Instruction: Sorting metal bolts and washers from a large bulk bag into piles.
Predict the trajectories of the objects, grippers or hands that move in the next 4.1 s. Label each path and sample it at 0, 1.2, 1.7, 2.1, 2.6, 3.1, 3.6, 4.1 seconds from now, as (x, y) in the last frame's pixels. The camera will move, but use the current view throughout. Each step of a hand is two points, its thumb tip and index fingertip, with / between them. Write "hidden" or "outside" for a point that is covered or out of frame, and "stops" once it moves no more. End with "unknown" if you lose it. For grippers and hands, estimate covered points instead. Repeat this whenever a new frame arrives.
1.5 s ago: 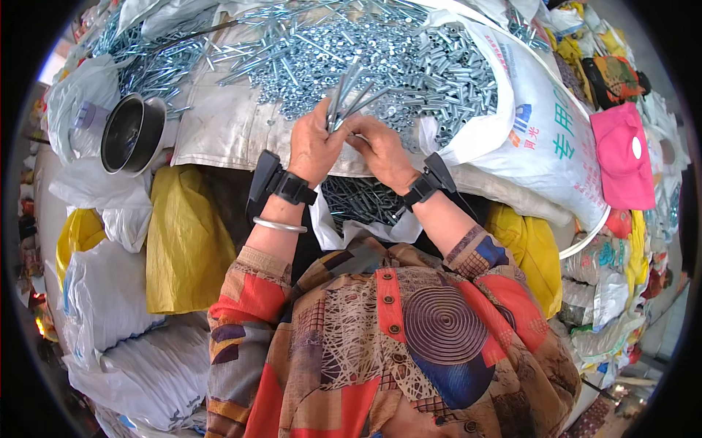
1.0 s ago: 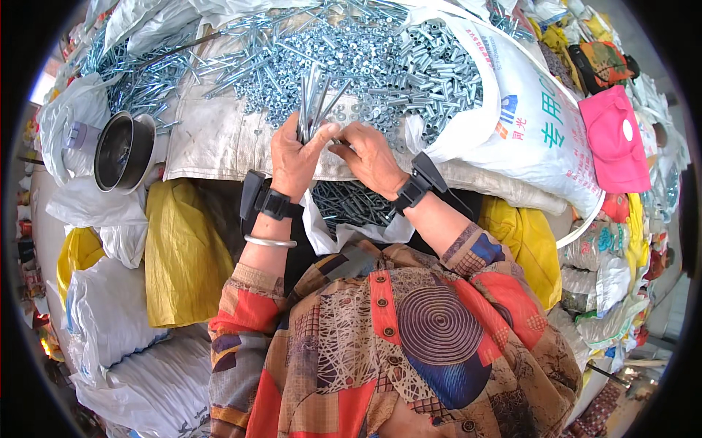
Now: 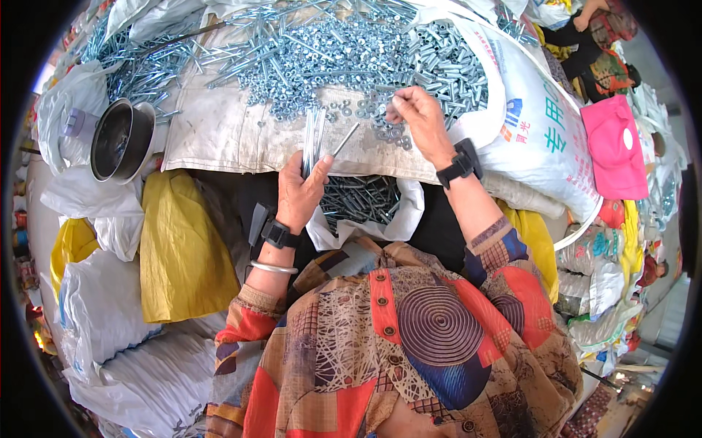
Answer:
bunch of long silver bolts: (313, 140) (277, 154) (284, 153) (289, 153) (292, 154) (296, 160) (298, 153) (287, 143)
silver bolt with sleeve: (344, 141) (310, 148) (315, 151) (320, 151) (322, 152) (327, 155) (324, 150) (317, 137)
small metal washer: hidden hidden hidden hidden (344, 107) (342, 138) (331, 133) (318, 136)
left hand: (329, 158)/(321, 171) (296, 164)/(294, 176) (302, 166)/(298, 177) (305, 168)/(302, 175) (310, 170)/(304, 176) (315, 174)/(298, 182) (317, 167)/(301, 181) (304, 156)/(287, 170)
right hand: (395, 98)/(394, 98) (350, 112)/(352, 111) (348, 114)/(346, 111) (350, 105)/(345, 96) (348, 113)/(343, 106) (342, 145)/(339, 136) (342, 136)/(335, 127) (347, 82)/(347, 83)

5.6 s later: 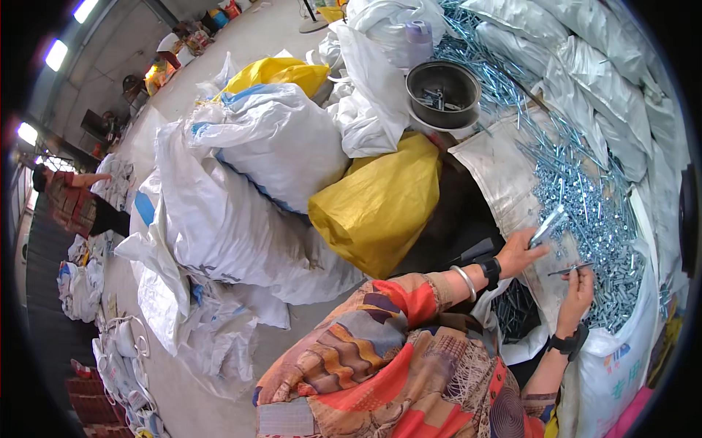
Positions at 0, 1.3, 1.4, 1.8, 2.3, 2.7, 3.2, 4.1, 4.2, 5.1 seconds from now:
bunch of long silver bolts: (547, 227) (589, 263) (590, 262) (574, 240) (574, 245) (574, 239) (575, 242) (529, 264) (530, 263) (527, 255)
silver bolt with sleeve: hidden hidden hidden (577, 251) (576, 256) (578, 250) (580, 253) (539, 281) (540, 282) (533, 280)
left hand: (543, 246)/(535, 246) (573, 276)/(569, 262) (570, 274)/(570, 258) (564, 258)/(564, 249) (568, 264)/(563, 252) (569, 261)/(562, 250) (571, 264)/(562, 253) (531, 285)/(515, 281) (530, 287)/(515, 284) (527, 272)/(517, 276)
right hand: (575, 272)/(573, 266) (576, 278)/(571, 264) (579, 278)/(570, 265) (577, 271)/(574, 251) (580, 273)/(577, 251) (565, 268)/(557, 265) (547, 267)/(550, 266) (591, 296)/(592, 294) (590, 293)/(593, 290) (550, 288)/(548, 282)

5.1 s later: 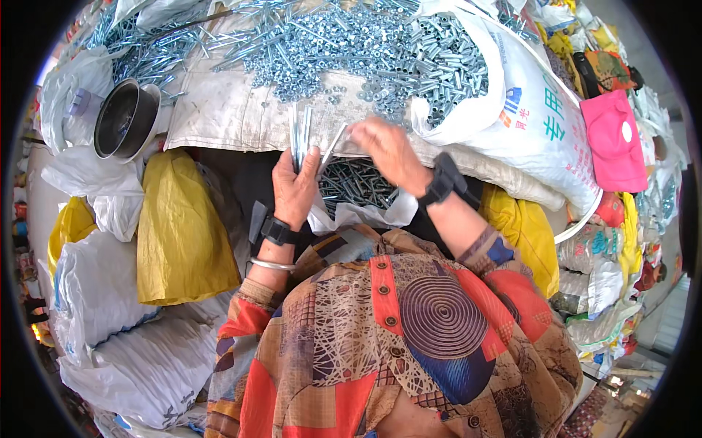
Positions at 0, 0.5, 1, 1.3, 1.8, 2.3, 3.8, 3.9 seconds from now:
bunch of long silver bolts: (299, 138) (269, 133) (282, 131) (287, 128) (291, 127) stops
silver bolt with sleeve: (332, 147) (297, 144) (313, 133) (317, 130) (320, 129) stops
small metal washer: hidden hidden hidden hidden hidden (336, 113) (317, 135) (317, 135)
left hand: (314, 150)/(315, 160) (283, 145)/(282, 154) (298, 145)/(295, 150) (303, 142)/(300, 146) (308, 142)/(304, 144) (315, 143)/(302, 146) (308, 138)/(302, 144) (308, 138)/(302, 144)
right hand: (354, 135)/(351, 130) (361, 96)/(363, 95) (346, 102)/(344, 94) (346, 102)/(344, 92) (346, 102)/(344, 94) (337, 119)/(335, 111) (358, 90)/(354, 88) (356, 92)/(353, 88)

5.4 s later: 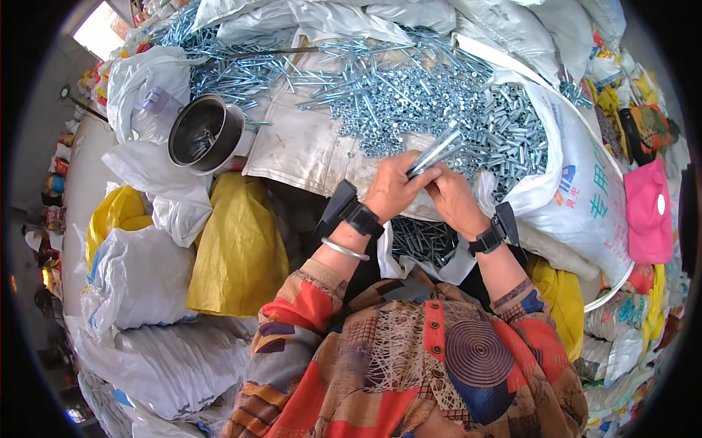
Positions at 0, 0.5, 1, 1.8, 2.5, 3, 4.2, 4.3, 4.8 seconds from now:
bunch of long silver bolts: (433, 153) (417, 138) (422, 140) (428, 136) (434, 137) (434, 141) (422, 143) (422, 144) (397, 153)
silver bolt with sleeve: hidden (430, 146) (436, 148) (440, 144) (446, 144) (449, 148) (436, 148) (436, 150) (424, 153)
left hand: (436, 173)/(430, 167) (426, 164)/(418, 149) (430, 161)/(419, 147) (434, 159)/(418, 150) (439, 158)/(424, 152) (436, 160)/(425, 152) (431, 162)/(421, 152) (430, 163)/(420, 154) (409, 169)/(402, 180)
right hand: (425, 182)/(423, 173) (403, 172)/(418, 161) (435, 159)/(431, 145) (418, 180)/(419, 166) (435, 172)/(436, 153) (459, 159)/(443, 144) (411, 182)/(422, 175) (412, 185)/(422, 177) (434, 211)/(439, 204)

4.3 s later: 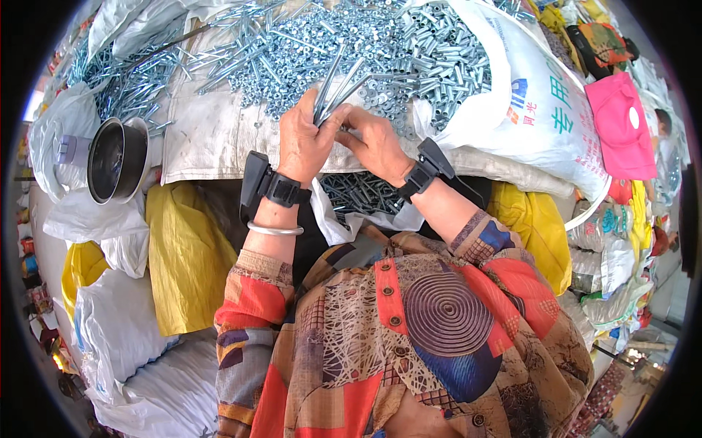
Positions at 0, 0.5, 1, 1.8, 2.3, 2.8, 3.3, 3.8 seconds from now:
bunch of long silver bolts: (331, 89) (303, 108) (310, 135) (308, 150) (306, 152) (284, 151) (292, 151) (294, 149)
silver bolt with sleeve: (350, 91) (334, 98) (344, 130) (352, 148) (346, 153) (317, 149) (327, 147) (328, 144)
short metal sleeve: hidden hidden hidden (373, 131) (339, 161) (311, 159) (321, 157) (321, 154)
left hand: (345, 107)/(332, 101) (320, 121)/(318, 136) (331, 150)/(313, 165) (336, 165)/(318, 174) (325, 167)/(310, 175) (300, 156)/(291, 170) (307, 160)/(299, 167) (314, 160)/(297, 173)
right hand: (335, 137)/(344, 125) (367, 160)/(370, 150) (389, 77)/(385, 72) (381, 128)/(375, 128) (359, 128)/(354, 119) (371, 106)/(376, 104) (373, 102)/(373, 101) (365, 104)/(368, 102)

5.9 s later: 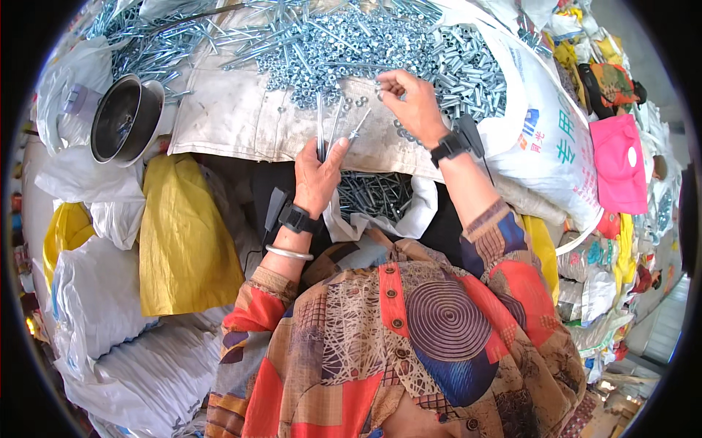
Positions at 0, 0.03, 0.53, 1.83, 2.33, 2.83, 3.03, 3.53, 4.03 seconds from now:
bunch of long silver bolts: (326, 129) (327, 128) (341, 120) (346, 87) (336, 98) (330, 77) (331, 82) (347, 92) (345, 89)
silver bolt with sleeve: (358, 128) (361, 128) (378, 131) (391, 112) hidden hidden hidden hidden hidden
left hand: (347, 140)/(339, 155) (347, 140)/(339, 156) (358, 146)/(339, 144) (357, 102)/(351, 105) (351, 110)/(351, 106) (350, 96)/(332, 85) (350, 96)/(332, 83) (363, 104)/(346, 91) (364, 103)/(347, 86)
right hand: (387, 92)/(382, 79) (386, 97)/(382, 81) (398, 123)/(393, 109) (398, 109)/(390, 102) (367, 130)/(371, 121) (341, 124)/(365, 106) (352, 128)/(366, 106) (384, 108)/(380, 93) (391, 107)/(378, 92)

